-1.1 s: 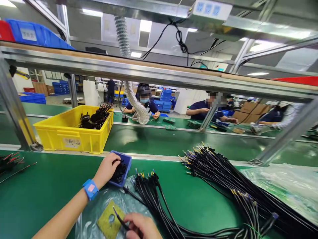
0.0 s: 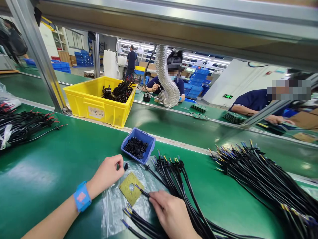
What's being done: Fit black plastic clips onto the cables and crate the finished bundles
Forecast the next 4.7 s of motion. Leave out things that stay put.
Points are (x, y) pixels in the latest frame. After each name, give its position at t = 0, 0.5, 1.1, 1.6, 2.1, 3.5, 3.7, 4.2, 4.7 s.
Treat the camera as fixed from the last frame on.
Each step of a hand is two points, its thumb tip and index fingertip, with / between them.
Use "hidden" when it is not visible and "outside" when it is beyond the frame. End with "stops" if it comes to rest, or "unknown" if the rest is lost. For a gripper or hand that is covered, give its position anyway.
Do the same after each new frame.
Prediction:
black cable with coloured wire ends: (147, 195) (147, 193) (154, 188) (152, 191) (153, 193) (158, 202) (158, 206) (159, 202) (184, 186)
small black plastic clip: (125, 167) (128, 170) (136, 170) (138, 172) (139, 176) (147, 194) (147, 200) (149, 196) (183, 166)
left hand: (121, 168)/(122, 171) (128, 171)/(131, 170) (138, 168)/(138, 169) (141, 172)/(140, 172) (140, 181)/(140, 177) (148, 199)/(147, 193) (150, 209)/(149, 201) (151, 207)/(150, 196) (117, 154)/(117, 149)
right hand: (153, 197)/(150, 200) (157, 199)/(154, 205) (157, 191)/(151, 188) (154, 194)/(147, 189) (153, 193)/(148, 196) (151, 197)/(153, 212) (148, 200)/(158, 219) (149, 199)/(157, 218) (180, 179)/(178, 176)

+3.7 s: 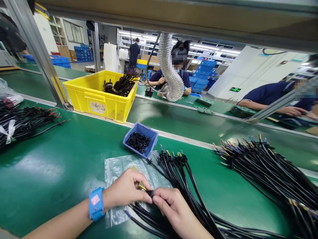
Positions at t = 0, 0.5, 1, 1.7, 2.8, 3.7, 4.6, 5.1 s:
black cable with coloured wire ends: (161, 199) (162, 195) (188, 180) hidden hidden hidden hidden hidden
black cable with coloured wire ends: hidden hidden hidden (151, 187) (155, 182) (157, 184) (152, 187) (155, 190)
small black plastic clip: (150, 193) (152, 189) (187, 160) hidden hidden hidden hidden hidden
small black plastic clip: hidden hidden (115, 158) (126, 154) (131, 160) (143, 171) (143, 180) (147, 185)
left hand: (153, 202)/(151, 194) (154, 200)/(153, 189) (119, 148)/(119, 144) (131, 155)/(128, 149) (137, 166)/(133, 160) (146, 173)/(145, 169) (149, 189)/(149, 182) unknown
right hand: (151, 193)/(161, 211) (152, 192)/(160, 210) (183, 173)/(182, 170) (151, 190)/(149, 189) (158, 182)/(151, 184) (160, 184)/(154, 185) (155, 188)/(150, 192) unknown

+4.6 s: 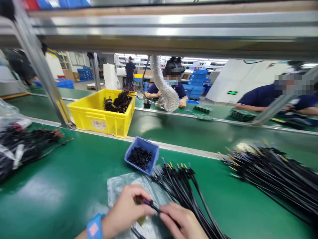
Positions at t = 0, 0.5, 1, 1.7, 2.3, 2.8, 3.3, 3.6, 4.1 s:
black cable with coloured wire ends: (158, 210) (161, 214) (164, 218) (169, 221) (206, 204) hidden hidden hidden hidden
black cable with coloured wire ends: hidden hidden hidden hidden hidden outside (156, 211) stops
small black plastic clip: (148, 202) (153, 208) (158, 214) (158, 214) (194, 177) hidden hidden hidden hidden
small black plastic clip: hidden hidden hidden hidden hidden hidden (141, 148) (142, 151) (134, 167)

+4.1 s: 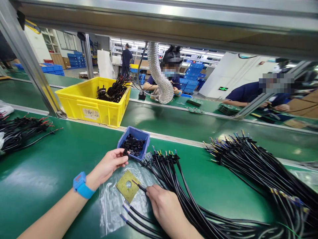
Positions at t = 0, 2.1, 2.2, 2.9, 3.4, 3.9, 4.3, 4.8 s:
black cable with coloured wire ends: (145, 190) (146, 188) (151, 185) (154, 186) (153, 187) (158, 192) (157, 192) (157, 194)
small black plastic clip: (125, 153) hidden hidden (141, 170) (145, 181) (151, 187) (149, 187) (150, 190)
right hand: (152, 191)/(148, 198) (144, 195)/(142, 186) (151, 191)/(147, 185) (156, 189)/(150, 188) (156, 190)/(152, 195) (153, 190)/(154, 201) (152, 187)/(155, 200) (151, 188)/(156, 204)

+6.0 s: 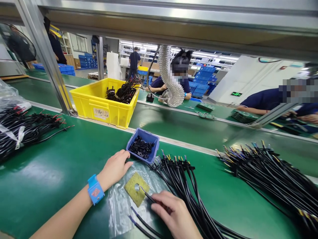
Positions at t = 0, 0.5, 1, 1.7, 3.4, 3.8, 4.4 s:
black cable with coloured wire ends: (151, 199) (152, 195) (152, 192) (161, 186) hidden (166, 194) (167, 199)
small black plastic clip: hidden hidden (137, 169) (147, 174) hidden (160, 190) (161, 193)
left hand: (130, 163)/(130, 162) (128, 164)/(135, 167) (139, 172)/(145, 171) (151, 180)/(148, 174) unknown
right hand: (151, 204)/(148, 204) (155, 195)/(150, 194) (157, 193)/(153, 197) (166, 188)/(161, 190) unknown

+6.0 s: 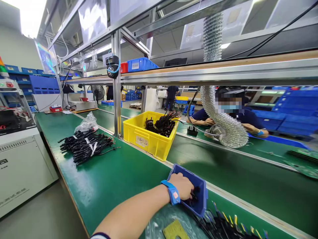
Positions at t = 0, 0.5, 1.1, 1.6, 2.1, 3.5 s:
small black plastic clip: hidden hidden (162, 202) (165, 207) (169, 205) (185, 233)
left hand: (192, 199)/(190, 194) (197, 185)/(197, 185) (166, 210)/(168, 208) (161, 206)/(172, 209) (168, 207)/(171, 205) outside/(183, 230)

